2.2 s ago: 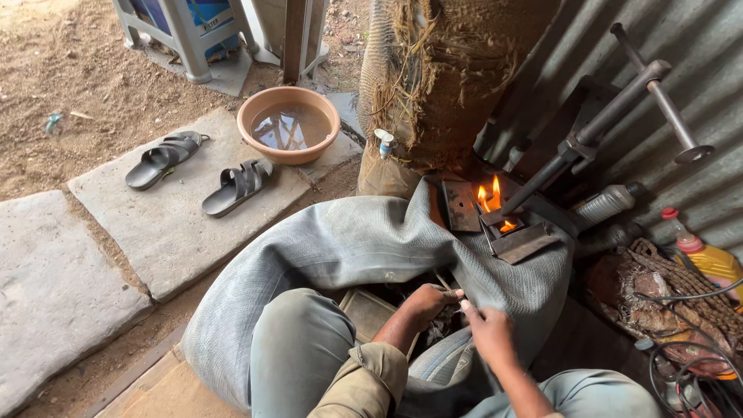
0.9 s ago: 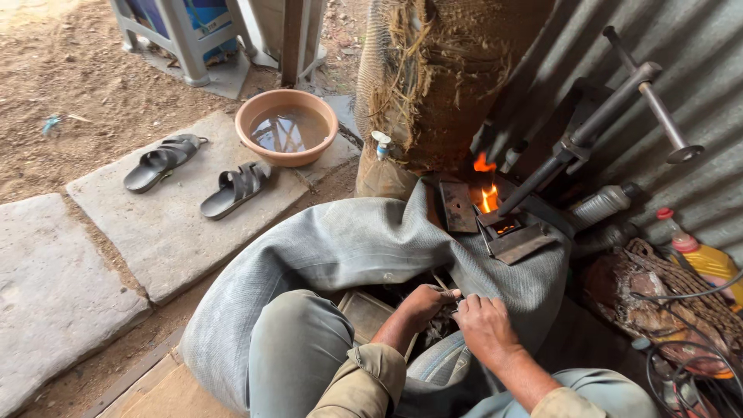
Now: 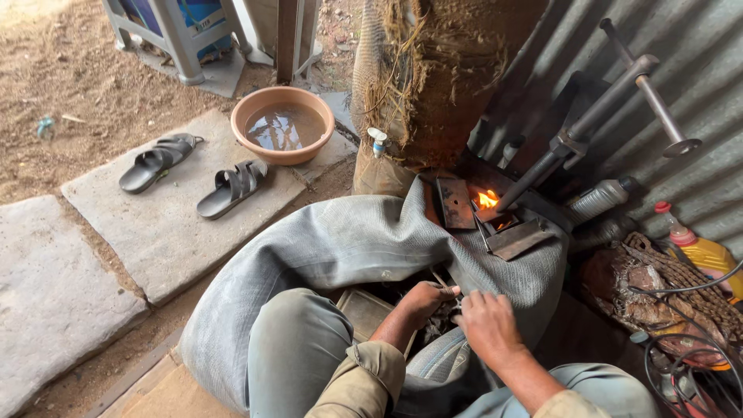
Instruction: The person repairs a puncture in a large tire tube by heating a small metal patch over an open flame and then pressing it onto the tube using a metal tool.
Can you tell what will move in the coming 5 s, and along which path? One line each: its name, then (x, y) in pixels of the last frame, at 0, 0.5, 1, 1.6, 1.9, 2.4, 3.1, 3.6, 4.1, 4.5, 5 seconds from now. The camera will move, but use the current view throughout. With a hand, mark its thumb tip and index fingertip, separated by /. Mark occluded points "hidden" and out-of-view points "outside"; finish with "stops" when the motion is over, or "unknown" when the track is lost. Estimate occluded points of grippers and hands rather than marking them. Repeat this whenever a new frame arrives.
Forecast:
right hand: (456, 320)/(468, 305) (458, 301)/(459, 314) (453, 319)/(470, 303) (462, 301)/(456, 314) (461, 301)/(469, 308) (451, 307)/(462, 312) (454, 321)/(470, 309) (459, 301)/(460, 316) (454, 318)/(473, 306) (449, 309)/(460, 316) (457, 298)/(460, 312)

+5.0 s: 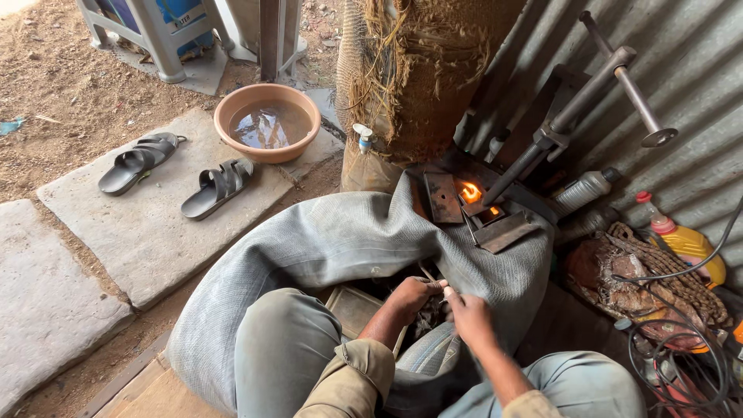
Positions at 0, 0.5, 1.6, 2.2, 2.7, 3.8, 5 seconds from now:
right hand: (447, 287)/(451, 301) (441, 298)/(449, 297) (442, 297)/(452, 299) (450, 286)/(451, 297) (447, 301)/(452, 299) (444, 302)/(450, 301) (436, 314)/(448, 303)

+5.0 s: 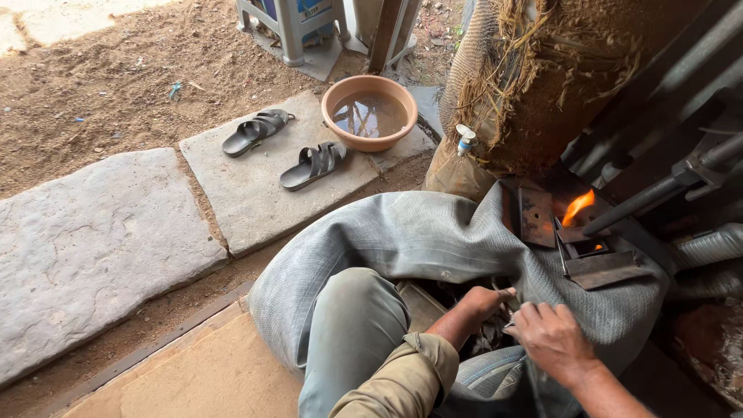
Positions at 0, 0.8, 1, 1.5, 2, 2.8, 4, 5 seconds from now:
small cross-shaped metal valve tool: (510, 317) (499, 322) (499, 325) (505, 328) (514, 337) (504, 327) (499, 322) (503, 331)
left hand: (515, 291)/(511, 309) (483, 281)/(478, 289) (484, 281)/(479, 288) (486, 281)/(481, 285) (489, 282)/(480, 293) (487, 281)/(480, 289) stops
right hand: (509, 331)/(525, 324) (513, 328)/(521, 332) (501, 328)/(518, 337) (515, 322)/(500, 342) (505, 332)/(519, 348) (495, 332)/(515, 340) (508, 321)/(494, 333) (511, 325)/(493, 335)

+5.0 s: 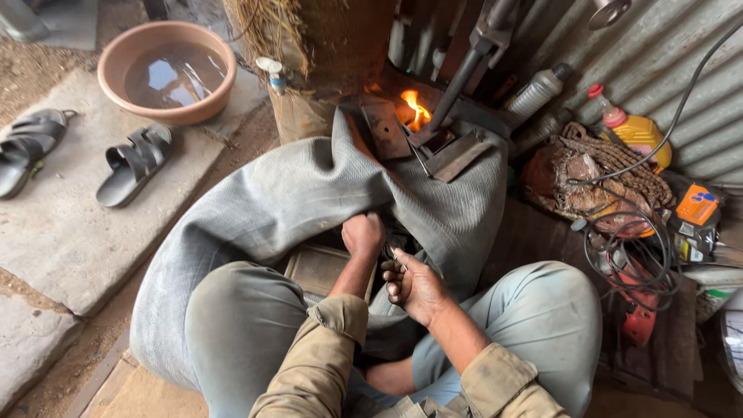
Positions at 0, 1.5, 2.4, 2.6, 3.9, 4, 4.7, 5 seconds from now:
right hand: (398, 250)/(387, 267) (406, 248)/(386, 273) (398, 250)/(397, 270) (388, 262)/(405, 267) (397, 252)/(392, 272) (393, 256)/(402, 265) (393, 254)/(399, 269) (409, 250)/(389, 283)

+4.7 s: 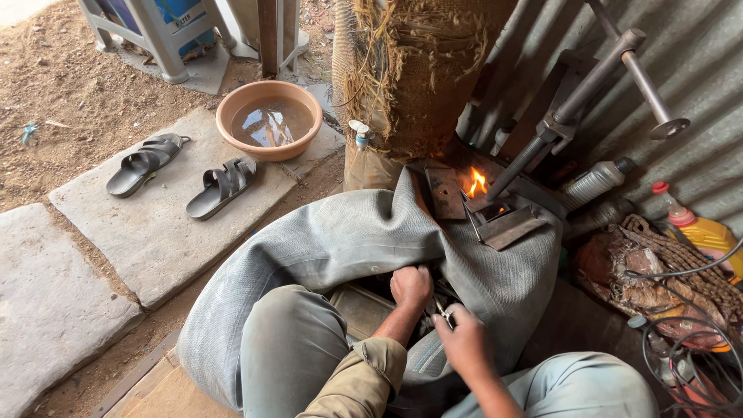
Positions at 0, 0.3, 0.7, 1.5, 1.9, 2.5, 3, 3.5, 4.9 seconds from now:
right hand: (439, 306)/(442, 322) (456, 305)/(430, 334) (437, 317)/(445, 317) (437, 315)/(444, 324) (459, 309)/(428, 334) (457, 307)/(430, 333) (446, 312)/(444, 326) (450, 307)/(434, 327) (452, 306)/(437, 327)

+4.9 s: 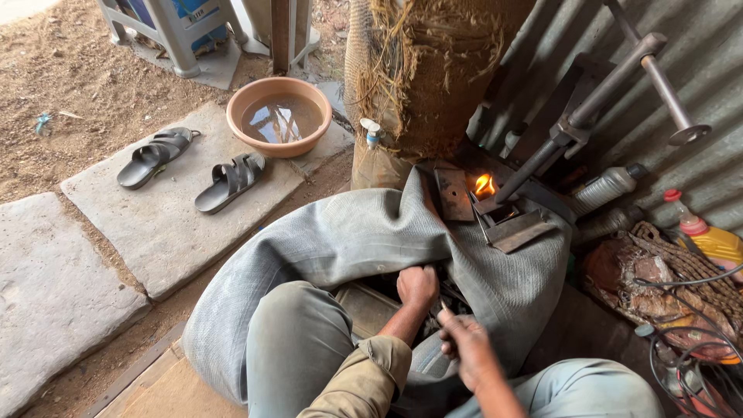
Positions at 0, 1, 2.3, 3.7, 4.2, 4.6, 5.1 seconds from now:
small cross-shaped metal valve tool: (445, 310) (448, 319) (450, 323) (448, 325) (443, 321) stops
right hand: (458, 308)/(442, 328) (458, 309)/(440, 328) (453, 320)/(453, 327) (452, 320)/(451, 331) (448, 317)/(441, 329) (482, 305)/(485, 305) (488, 243)/(496, 241)

